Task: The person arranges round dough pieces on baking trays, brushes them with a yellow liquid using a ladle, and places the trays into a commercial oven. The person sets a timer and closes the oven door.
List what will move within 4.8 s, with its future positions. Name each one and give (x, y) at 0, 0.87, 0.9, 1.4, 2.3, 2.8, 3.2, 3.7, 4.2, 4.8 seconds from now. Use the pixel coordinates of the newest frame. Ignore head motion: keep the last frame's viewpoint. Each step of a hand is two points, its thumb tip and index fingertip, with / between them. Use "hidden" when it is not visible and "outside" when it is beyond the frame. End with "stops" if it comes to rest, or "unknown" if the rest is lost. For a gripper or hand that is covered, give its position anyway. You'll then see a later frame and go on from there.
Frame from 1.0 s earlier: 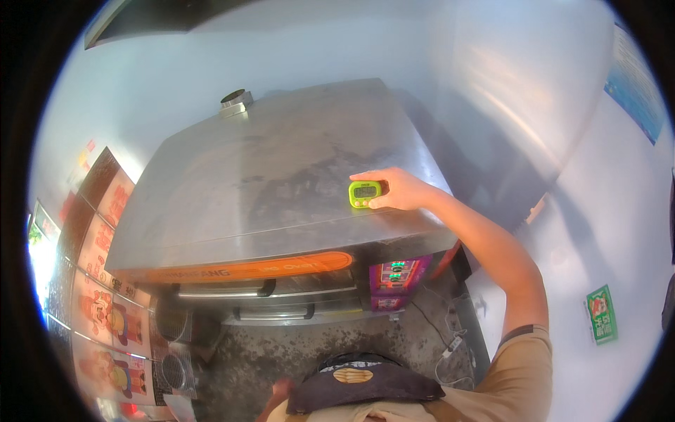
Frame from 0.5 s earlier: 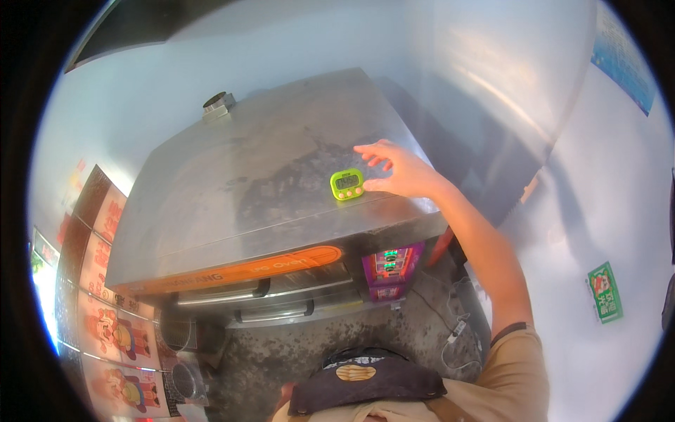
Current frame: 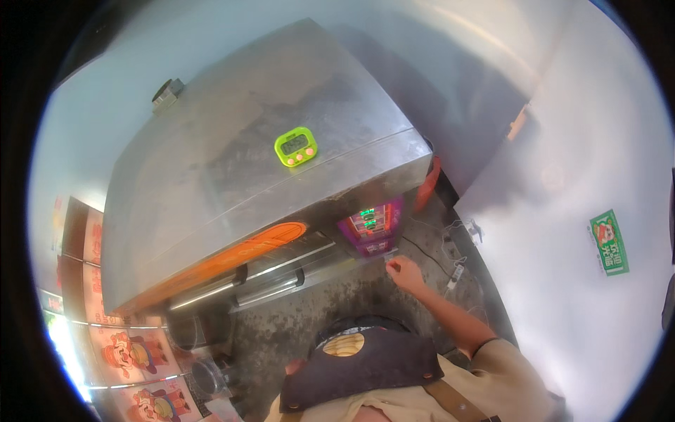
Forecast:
left hand: (309, 362)/(306, 360) (303, 362)/(300, 360) (303, 363)/(300, 362) (295, 345)/(299, 350) (300, 349)/(304, 352) (310, 359)/(313, 360) (266, 379)/(282, 353) outside outside outside
right hand: (388, 263)/(390, 262) (380, 226)/(386, 228) (380, 226)/(386, 228) (383, 226)/(387, 227) (381, 217)/(386, 216) (362, 282)/(362, 276) (301, 362)/(296, 357) outside outside outside

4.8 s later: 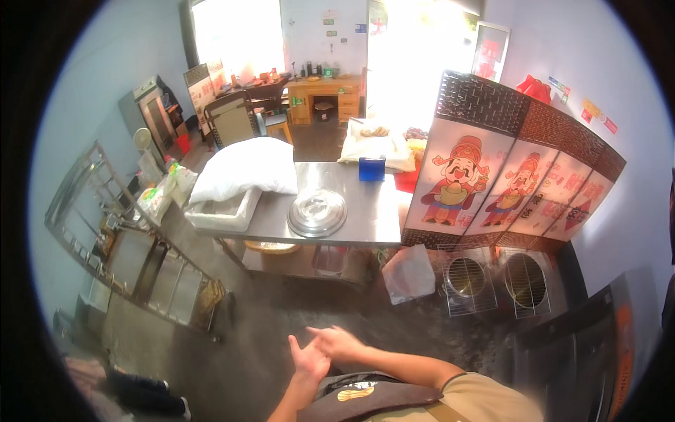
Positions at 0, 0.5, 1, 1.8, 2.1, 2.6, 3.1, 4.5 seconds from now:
round stainless steel pot lid: (317, 212) (317, 212) (315, 210) (375, 234) (389, 342) (400, 368) (472, 274) (472, 265)
left hand: (288, 335)/(316, 327) (226, 281)/(237, 281) (256, 299)/(259, 306) (252, 287)/(253, 291) (254, 278)/(255, 284) (280, 270)/(278, 277) (300, 289)/(293, 289) (378, 295)/(375, 301)
right hand: (325, 351)/(321, 341) (376, 318)/(380, 318) (313, 221)/(312, 212) (379, 249)/(384, 254) (394, 354)/(398, 356) (409, 384)/(402, 386) (461, 294)/(461, 296) (409, 322)/(404, 329)

